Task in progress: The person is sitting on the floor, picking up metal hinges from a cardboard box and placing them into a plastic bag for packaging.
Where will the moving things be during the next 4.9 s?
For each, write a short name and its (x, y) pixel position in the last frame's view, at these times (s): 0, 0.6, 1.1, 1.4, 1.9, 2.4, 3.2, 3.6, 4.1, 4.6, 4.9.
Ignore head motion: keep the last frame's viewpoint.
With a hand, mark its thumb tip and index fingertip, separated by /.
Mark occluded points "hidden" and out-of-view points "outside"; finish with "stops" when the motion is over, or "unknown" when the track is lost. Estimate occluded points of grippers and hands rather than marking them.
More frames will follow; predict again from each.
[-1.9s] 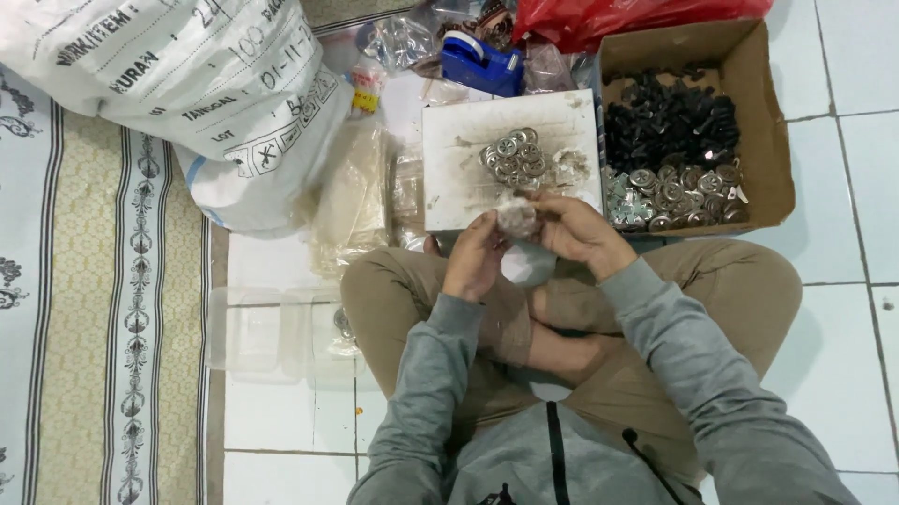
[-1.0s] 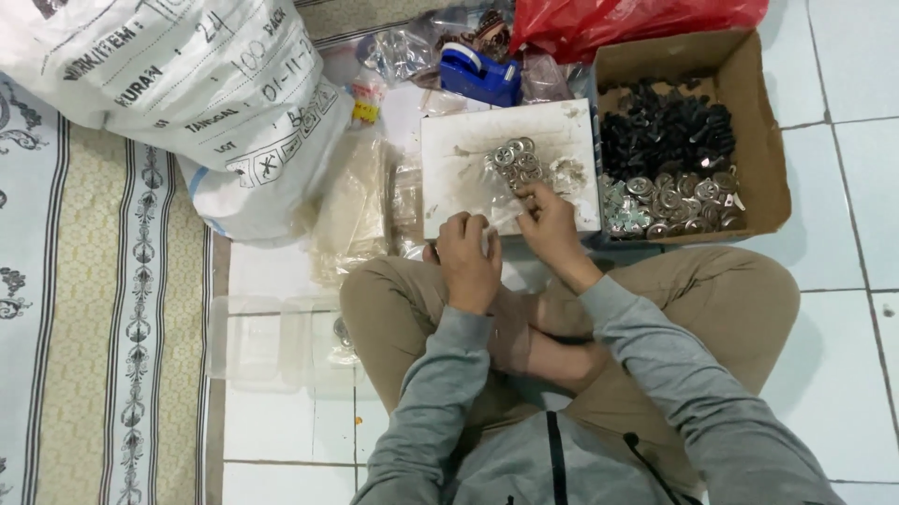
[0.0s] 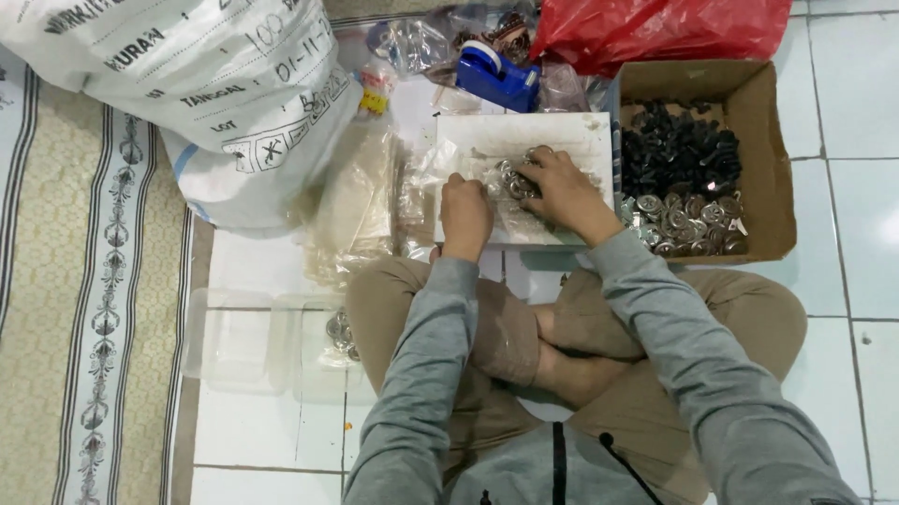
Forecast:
small clear plastic bag: (455, 166) (463, 167) (470, 169) (475, 166) (482, 164) (485, 158) (471, 153) (473, 148) (468, 157) stops
left hand: (479, 194)/(480, 196) (477, 195)/(483, 193) (483, 192)/(487, 188) (489, 191)/(488, 179) (507, 193)/(519, 172) (502, 186)/(503, 167) (479, 171)/(480, 167) (490, 175)/(492, 164) (480, 173)/(476, 167) (490, 178)/(482, 166) (490, 177)/(485, 166)
right hand: (526, 206)/(518, 170) (538, 198)/(526, 174) (549, 179)/(533, 157) (557, 175)/(552, 148) (520, 190)/(530, 166) (522, 168)/(531, 161) (505, 145)/(502, 141) (507, 177)/(501, 159) (520, 210)/(503, 168) (518, 196)/(516, 171) (529, 175)/(539, 153)

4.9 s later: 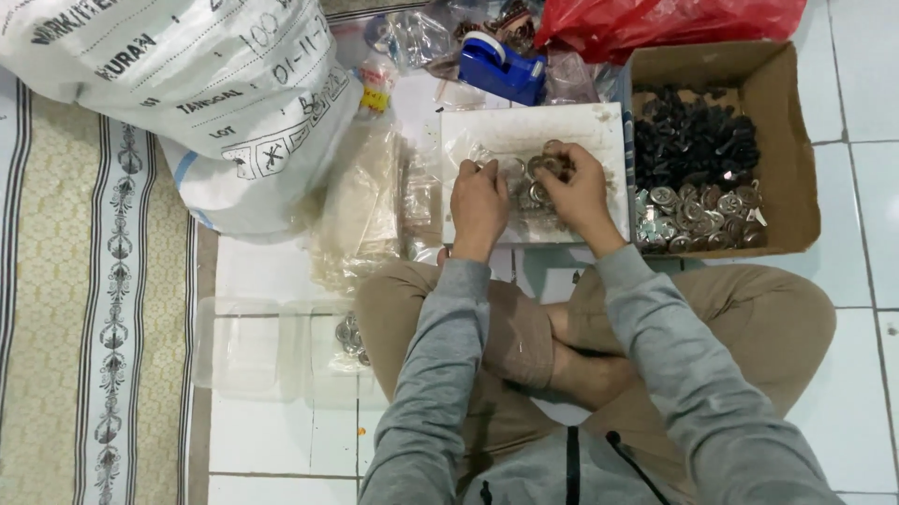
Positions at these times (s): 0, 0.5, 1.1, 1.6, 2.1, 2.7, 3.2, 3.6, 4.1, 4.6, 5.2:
small clear plastic bag: (482, 156) (492, 145) (503, 154) (492, 159) (485, 159) (486, 162) (491, 163) (493, 164) (494, 166) (490, 167) (500, 167)
bunch of round silver metal hinges: (542, 175) (534, 166) (526, 170) (506, 166) (508, 167) (542, 182) (555, 177) (556, 176) (559, 176) (521, 174) (507, 171)
left hand: (498, 176)/(493, 164) (502, 181)/(505, 155) (490, 172)/(493, 157) (487, 168)/(488, 156) (479, 160)/(474, 144) (502, 186)/(495, 177) (502, 192)/(498, 188) (502, 182)/(497, 180) (504, 186)/(504, 177) (514, 187)/(518, 175) (490, 167)/(488, 156)
right hand: (537, 173)/(548, 150) (521, 166)/(527, 158) (515, 160)/(520, 159) (521, 165)/(529, 165) (508, 170)/(512, 173) (530, 202)/(534, 153) (549, 191)/(564, 155) (549, 190)/(564, 164) (557, 183)/(567, 167) (526, 177)/(531, 166) (521, 188)/(517, 165)

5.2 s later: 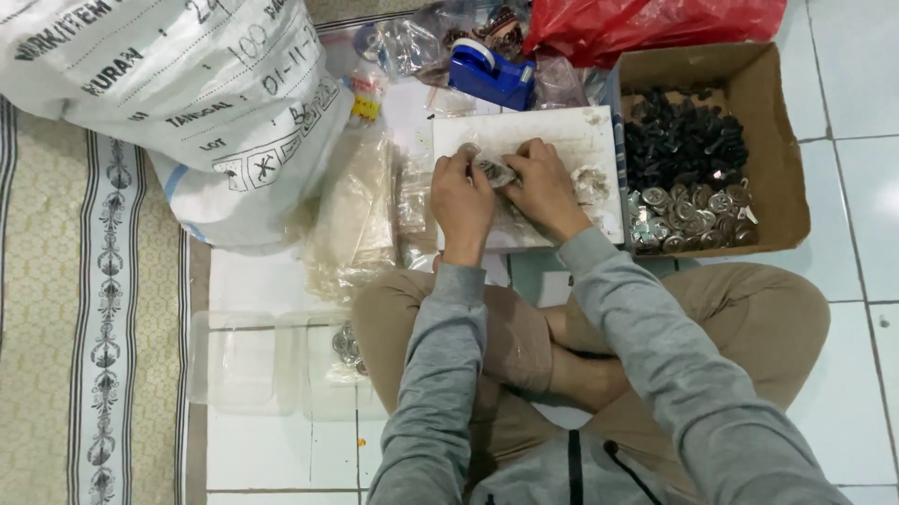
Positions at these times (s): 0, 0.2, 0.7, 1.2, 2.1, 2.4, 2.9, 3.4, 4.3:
small clear plastic bag: (486, 167) (485, 168) (478, 165) (477, 164) (478, 168) (476, 167) (504, 166) (518, 165) (513, 172)
bunch of round silver metal hinges: (493, 171) (486, 168) (468, 159) (467, 159) (469, 161) (467, 162) (502, 156) (517, 155) (511, 161)
left hand: (476, 168)/(473, 156) (486, 173)/(486, 165) (487, 179)/(486, 170) (487, 175)/(488, 168) (494, 182)/(495, 174) (503, 186)/(505, 176) (491, 180)/(475, 151) (501, 199)/(502, 188) (497, 213)/(502, 202)
right hand: (507, 188)/(503, 165) (521, 181)/(513, 161) (521, 175)/(532, 163) (525, 188)/(539, 154) (508, 189)/(517, 174) (511, 182)/(522, 156) (536, 193)/(539, 183) (539, 198)/(538, 187) (539, 207)/(535, 192)

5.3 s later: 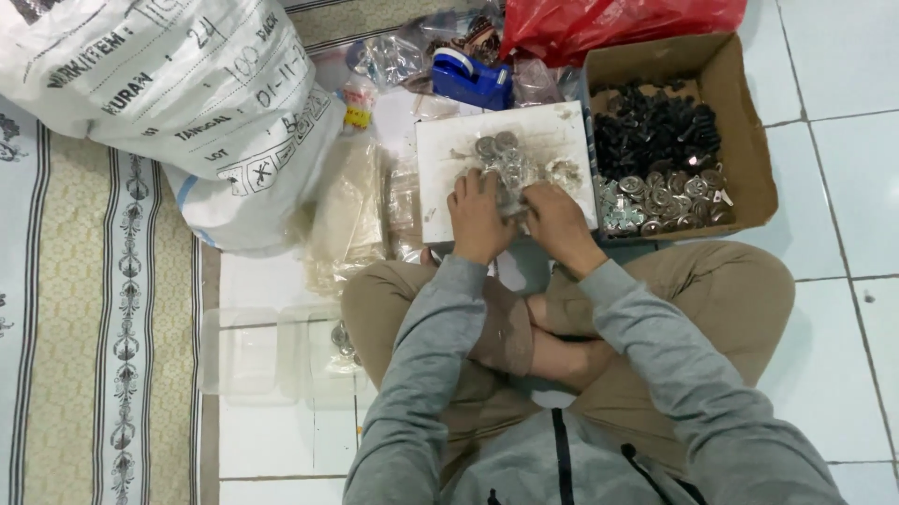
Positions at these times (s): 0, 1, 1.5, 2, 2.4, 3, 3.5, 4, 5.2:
small clear plastic bag: (501, 171) (510, 175) (512, 179) (506, 183) (513, 180) (513, 190) (521, 187) (511, 173) (499, 183)
bunch of round silver metal hinges: (499, 157) (507, 168) (505, 162) (501, 170) (509, 171) (511, 177) (523, 176) (509, 157) (495, 171)
left hand: (509, 221)/(496, 176) (498, 201)/(499, 176) (511, 178)/(517, 148) (516, 249)/(515, 231) (519, 227)/(524, 220) (500, 211)/(491, 203) (497, 157)/(495, 159) (513, 231)/(508, 210) (502, 245)/(509, 234)
right hand: (534, 210)/(522, 199) (536, 215)/(533, 198) (539, 243)/(538, 235) (535, 237)/(530, 223) (537, 228)/(530, 215) (547, 220)/(528, 206) (541, 217)/(525, 217) (535, 226)/(525, 209) (537, 246)/(515, 225)

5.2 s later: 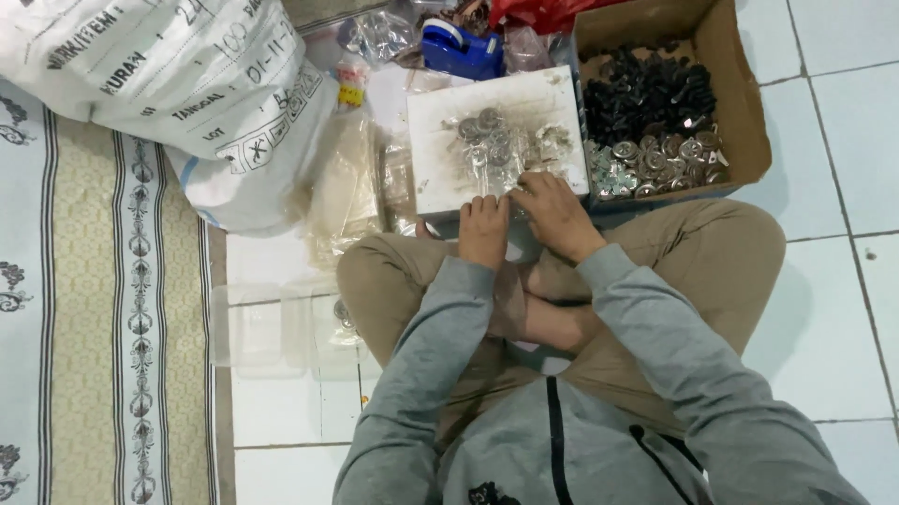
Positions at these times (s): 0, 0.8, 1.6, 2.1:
left hand: (496, 214)/(503, 202) (488, 198)/(484, 194) (486, 176)/(486, 180) (516, 181)/(508, 164)
right hand: (530, 213)/(507, 192) (510, 212)/(513, 192) (517, 160)/(522, 161) (518, 161)/(527, 152)

